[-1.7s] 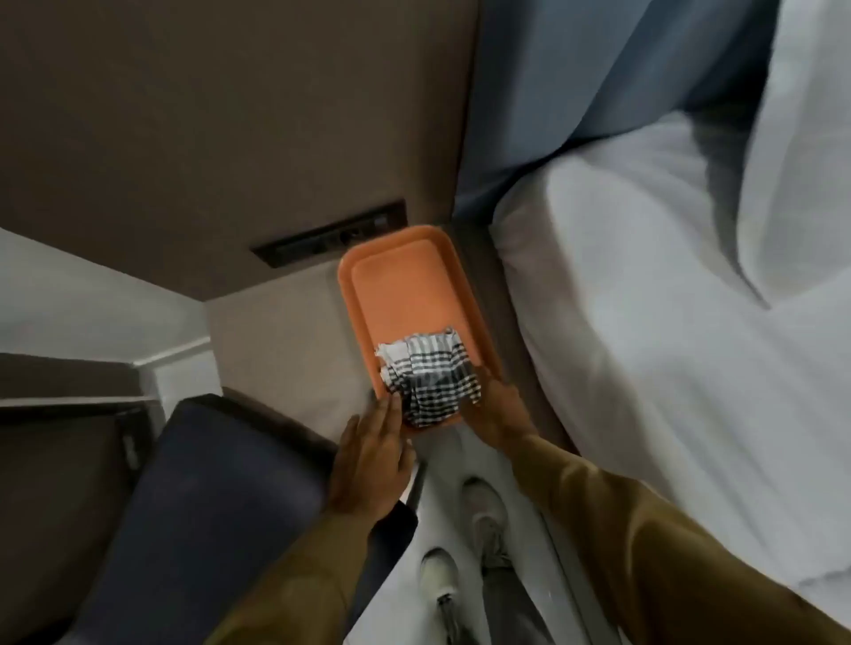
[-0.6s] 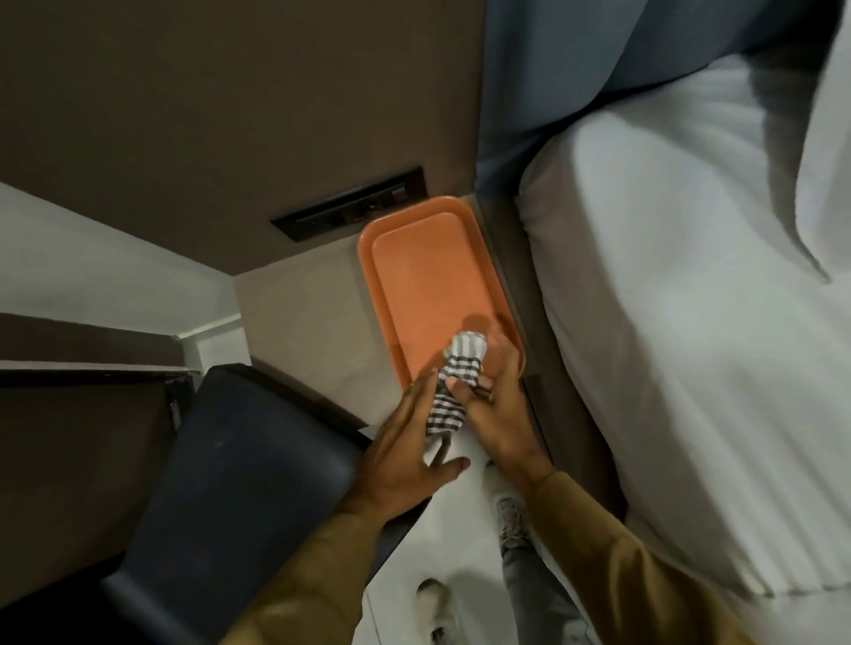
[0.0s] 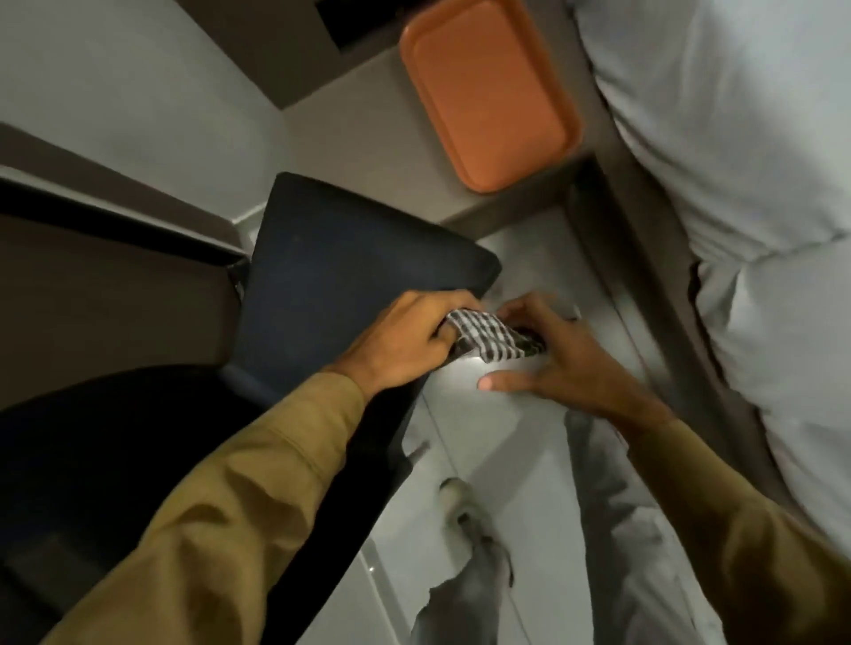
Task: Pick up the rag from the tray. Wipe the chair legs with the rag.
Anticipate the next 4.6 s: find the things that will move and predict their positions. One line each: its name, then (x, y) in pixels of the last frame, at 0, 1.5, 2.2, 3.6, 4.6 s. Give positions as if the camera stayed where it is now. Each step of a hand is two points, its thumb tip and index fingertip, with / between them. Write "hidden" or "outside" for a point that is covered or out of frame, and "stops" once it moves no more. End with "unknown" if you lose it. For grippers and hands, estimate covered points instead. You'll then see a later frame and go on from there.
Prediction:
black and white checkered rag: (492, 338) (424, 451) (421, 447) (418, 459) (426, 447)
left hand: (447, 329)/(485, 313) (448, 403)/(446, 359) (448, 401)/(445, 356) stops
right hand: (479, 380)/(492, 321) (429, 455)/(416, 452) (429, 453)/(414, 451) (411, 483)/(408, 466) (429, 457)/(415, 446)

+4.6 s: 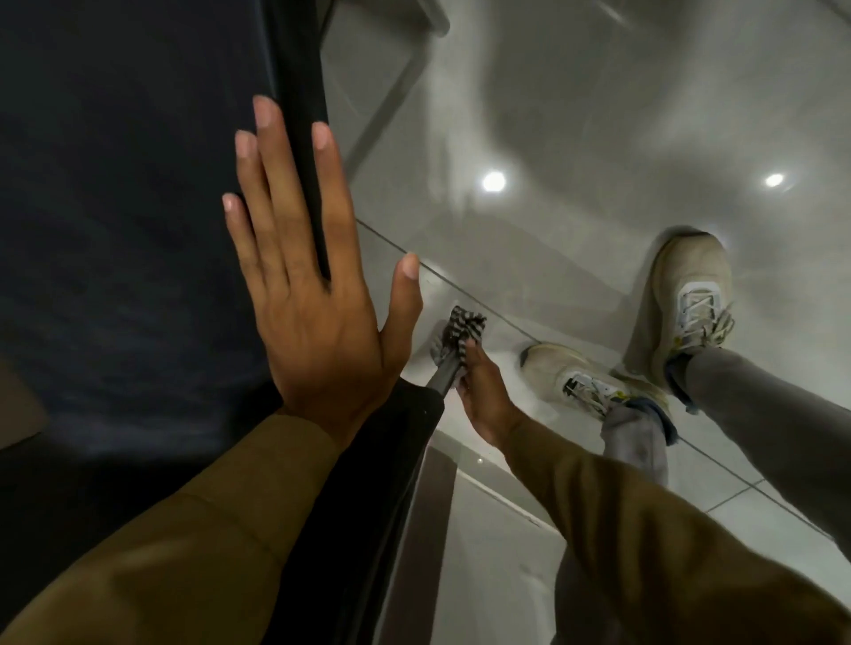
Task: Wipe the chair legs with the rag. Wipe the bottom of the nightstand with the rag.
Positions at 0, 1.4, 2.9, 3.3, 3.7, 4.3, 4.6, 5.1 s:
black and white checkered rag: (460, 334) (459, 322) (539, 263) outside outside outside outside outside
left hand: (396, 244)/(297, 141) (394, 243)/(298, 144) outside outside outside outside outside outside
right hand: (469, 345)/(441, 342) (461, 324)/(452, 321) (559, 266)/(530, 253) outside outside outside outside outside

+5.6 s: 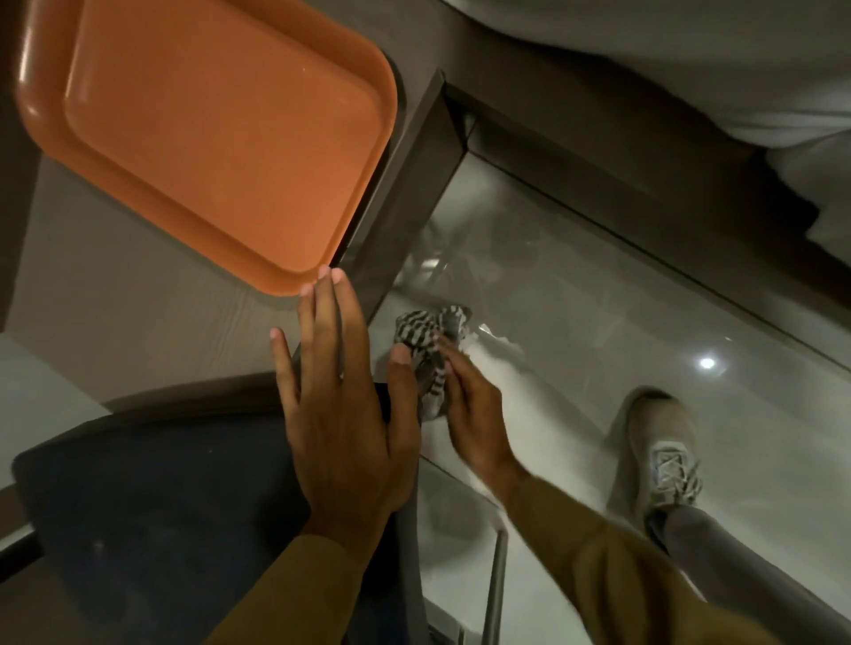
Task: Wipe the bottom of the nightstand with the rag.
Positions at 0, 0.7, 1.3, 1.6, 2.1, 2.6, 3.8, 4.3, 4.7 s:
black and white checkered rag: (429, 343) (430, 349) (423, 377) (436, 338) (435, 339) (421, 375) (446, 329) (446, 336) (436, 367)
right hand: (444, 373)/(432, 344) (453, 367)/(441, 339) (433, 373)/(411, 351) (453, 355)/(436, 326) (458, 352)/(445, 328) (434, 368)/(411, 351) (459, 329)/(449, 329) (455, 331)/(441, 329) (456, 368)/(434, 355)

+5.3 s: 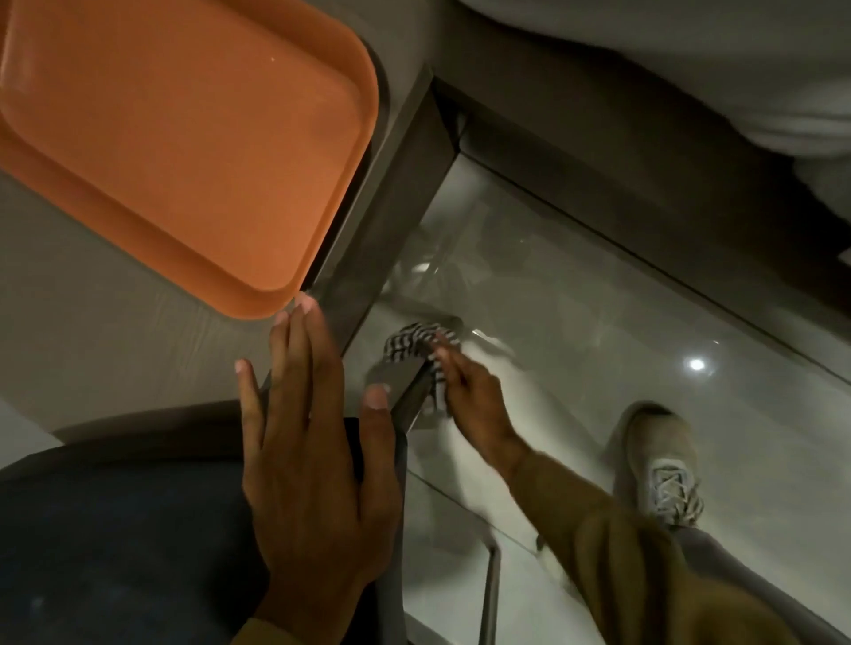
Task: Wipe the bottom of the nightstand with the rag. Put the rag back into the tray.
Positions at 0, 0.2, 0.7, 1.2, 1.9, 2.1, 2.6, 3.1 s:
black and white checkered rag: (424, 348) (432, 333) (454, 461) hidden hidden outside (179, 168) (184, 134)
right hand: (441, 356)/(428, 344) (443, 324)/(434, 329) (486, 428)/(449, 419) unknown

